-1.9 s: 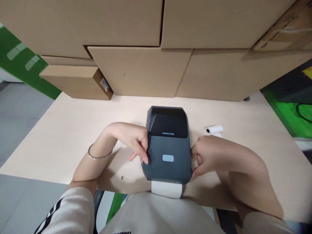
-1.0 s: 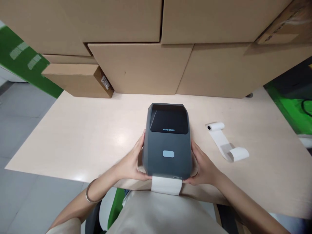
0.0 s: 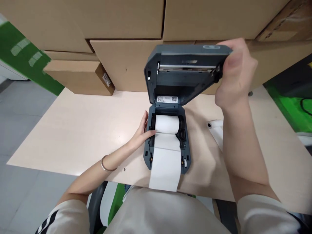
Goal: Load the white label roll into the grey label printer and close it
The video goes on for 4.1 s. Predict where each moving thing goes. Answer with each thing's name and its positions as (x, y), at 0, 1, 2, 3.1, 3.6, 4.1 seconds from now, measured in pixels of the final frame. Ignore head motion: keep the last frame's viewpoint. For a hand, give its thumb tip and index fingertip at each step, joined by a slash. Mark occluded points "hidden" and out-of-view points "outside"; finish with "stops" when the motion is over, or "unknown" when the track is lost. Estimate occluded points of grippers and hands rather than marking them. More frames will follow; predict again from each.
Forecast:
grey label printer with hinged lid: (179, 75) (177, 67) stops
large white label roll: (167, 124) (164, 123) (202, 112) (194, 113) stops
small white paper roll: (215, 124) (215, 124) hidden (221, 124) (184, 125) (163, 122)
left hand: (156, 130)/(147, 109) (152, 134)/(153, 114) (153, 131)/(155, 113) (152, 131)/(154, 113) (152, 131)/(155, 114) (152, 131)/(152, 113)
right hand: (238, 49)/(207, 58) (162, 129)/(158, 116) (202, 120)/(201, 105) (220, 126)/(214, 122) (184, 129)/(176, 123) (160, 121)/(162, 122)

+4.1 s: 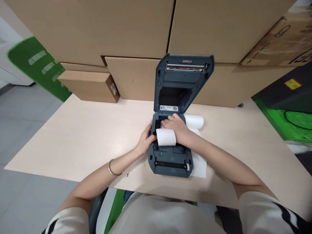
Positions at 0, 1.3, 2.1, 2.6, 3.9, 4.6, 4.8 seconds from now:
left hand: (156, 136)/(156, 120) (160, 137)/(159, 120) (160, 136)/(159, 119) (162, 136)/(158, 119) (166, 177)/(164, 179) (164, 182)/(161, 179) (166, 183)/(161, 180)
right hand: (163, 128)/(164, 129) (181, 162)/(169, 161) (180, 169)/(168, 164) (180, 178)/(170, 169) (202, 151)/(193, 147) (232, 57)/(208, 50) (234, 47)/(197, 50)

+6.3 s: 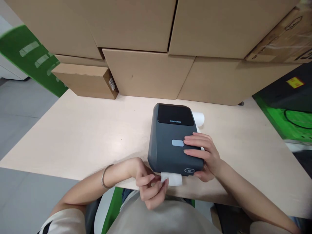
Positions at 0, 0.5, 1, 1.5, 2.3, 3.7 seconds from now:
left hand: (162, 177)/(167, 169) (157, 175)/(164, 161) (160, 172)/(170, 159) (160, 171)/(169, 160) (159, 171)/(169, 160) (164, 171)/(177, 160)
right hand: (198, 174)/(185, 153) (190, 173)/(181, 158) (188, 172)/(180, 160) (188, 173)/(180, 160) (189, 174)/(179, 162) (184, 170)/(177, 153)

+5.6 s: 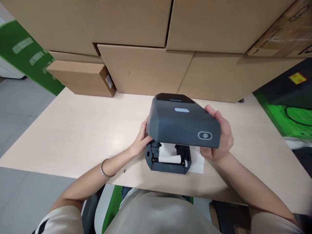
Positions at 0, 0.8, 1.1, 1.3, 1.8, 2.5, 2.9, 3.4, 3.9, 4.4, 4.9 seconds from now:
grey label printer with hinged lid: (179, 118) (184, 90) (183, 78) (181, 74) stops
small white paper roll: hidden (167, 127) (167, 127) (167, 127) (167, 127) (164, 127) (165, 126) (201, 121) (210, 124) stops
right hand: (198, 145)/(219, 114) (209, 92)/(205, 73) (211, 69)/(200, 61) (211, 62)/(197, 56) (208, 60)/(199, 55) (165, 125)/(167, 126) (164, 127)/(166, 131) (202, 124)/(201, 117) (212, 127)/(209, 122) (199, 123)/(197, 110) (189, 123)/(186, 111)

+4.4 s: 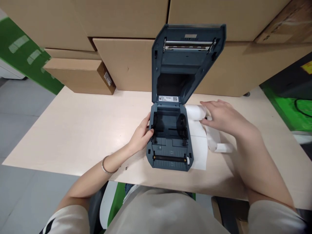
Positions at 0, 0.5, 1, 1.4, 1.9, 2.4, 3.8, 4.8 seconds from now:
large white label roll: (196, 112) (194, 113) (198, 117) (213, 134) (168, 127) (166, 123) (169, 123) (169, 123)
right hand: (202, 119)/(199, 105) (191, 119)/(188, 107) (196, 124)/(193, 111) (214, 141)/(208, 124) (173, 134)/(166, 118) (168, 129)/(164, 119) (170, 174)/(166, 153) (173, 182)/(162, 159)

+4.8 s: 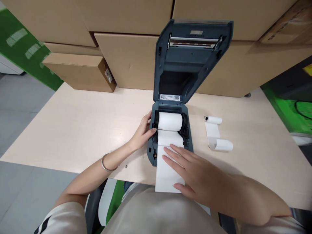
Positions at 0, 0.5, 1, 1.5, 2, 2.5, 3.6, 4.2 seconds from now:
grey label printer with hinged lid: (187, 62) (187, 62) (186, 64) (183, 126) (173, 132) (172, 132) (173, 132) (189, 104)
left hand: (156, 128)/(153, 110) (140, 113)/(139, 96) unknown
right hand: (173, 180)/(162, 158) (223, 93)/(225, 79) (257, 11)/(198, 34) (205, 153)/(191, 126) (178, 169)/(176, 153) (177, 168)/(175, 154) (184, 166)/(171, 156) (223, 104)/(192, 94)

